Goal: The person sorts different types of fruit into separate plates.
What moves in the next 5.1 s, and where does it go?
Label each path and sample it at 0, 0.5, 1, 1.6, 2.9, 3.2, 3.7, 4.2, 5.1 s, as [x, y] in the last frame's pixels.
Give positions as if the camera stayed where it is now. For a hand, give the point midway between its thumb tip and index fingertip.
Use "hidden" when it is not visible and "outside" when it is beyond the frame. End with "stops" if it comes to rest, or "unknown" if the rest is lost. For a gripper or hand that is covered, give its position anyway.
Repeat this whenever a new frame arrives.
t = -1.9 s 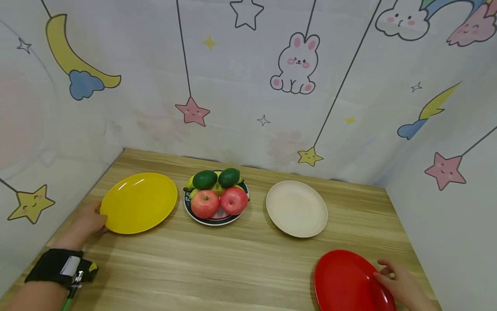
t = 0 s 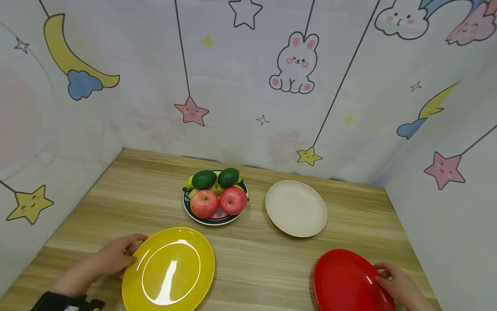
yellow plate: [169, 272] [195, 277] [204, 274] [201, 270] [200, 270] [200, 270] [199, 270] [194, 269] [192, 269]
cream plate: [296, 208] [296, 208] [296, 208] [296, 208] [296, 208] [295, 208] [285, 202] [280, 199] [285, 200]
left hand: [141, 249] [166, 253] [176, 249] [173, 242] [173, 242] [173, 242] [173, 242] [168, 241] [167, 240]
right hand: [366, 271] [366, 271] [367, 270] [366, 270] [319, 215] [318, 216] [308, 210] [303, 205] [313, 206]

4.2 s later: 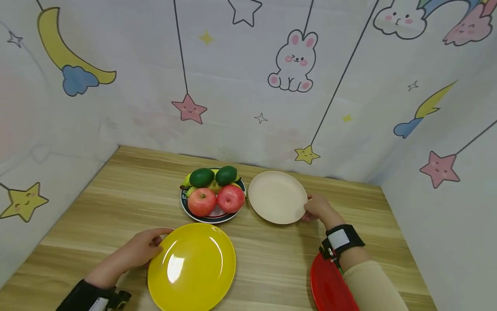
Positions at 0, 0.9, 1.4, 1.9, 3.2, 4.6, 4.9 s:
red plate: [340, 289] [340, 289] [340, 289] hidden [290, 271] [282, 277] [282, 277]
right hand: [300, 204] [310, 204] [350, 251] unknown

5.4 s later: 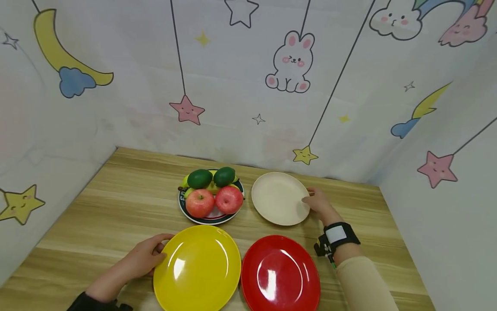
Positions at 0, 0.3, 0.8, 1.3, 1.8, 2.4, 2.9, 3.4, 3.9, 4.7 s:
right hand: [300, 194] [301, 196] [298, 199] [297, 199] [292, 185] [268, 179] [234, 181] [215, 191] [212, 194] [215, 199]

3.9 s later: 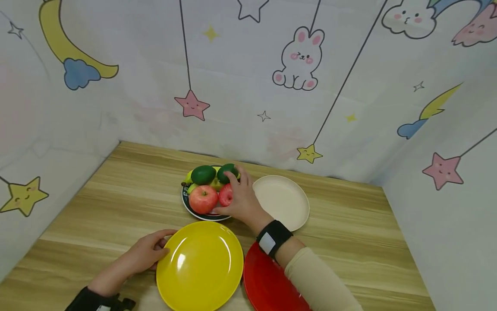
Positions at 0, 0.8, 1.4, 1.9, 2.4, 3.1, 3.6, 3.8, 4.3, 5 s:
pinkish-red apple: [231, 197] [231, 197] [234, 197] [238, 199] [238, 206] [226, 219] [216, 228] [210, 234] [197, 252] [193, 259]
right hand: [216, 190] [218, 195] [221, 196] [226, 198] [225, 206] [214, 220] [204, 230] [199, 236] [185, 254] [181, 261]

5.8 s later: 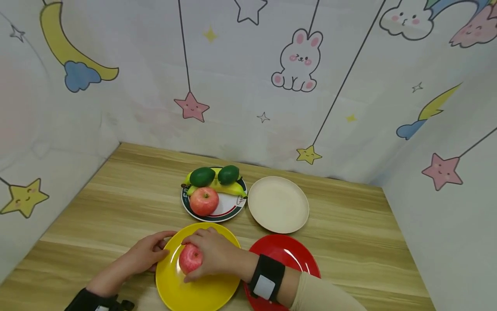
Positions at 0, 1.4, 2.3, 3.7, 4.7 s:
right hand: [181, 260] [183, 215] [189, 200] [192, 196] [197, 201]

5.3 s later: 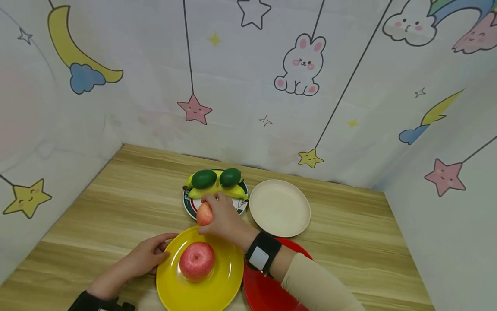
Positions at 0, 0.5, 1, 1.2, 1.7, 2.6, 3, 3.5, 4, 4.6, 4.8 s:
orange-red apple: [210, 213] [211, 219] [217, 226] [217, 228] [212, 241] [213, 250] stops
right hand: [197, 215] [198, 221] [203, 228] [203, 231] [198, 244] [199, 255] [199, 255] [199, 255] [199, 253] [210, 235] [223, 224]

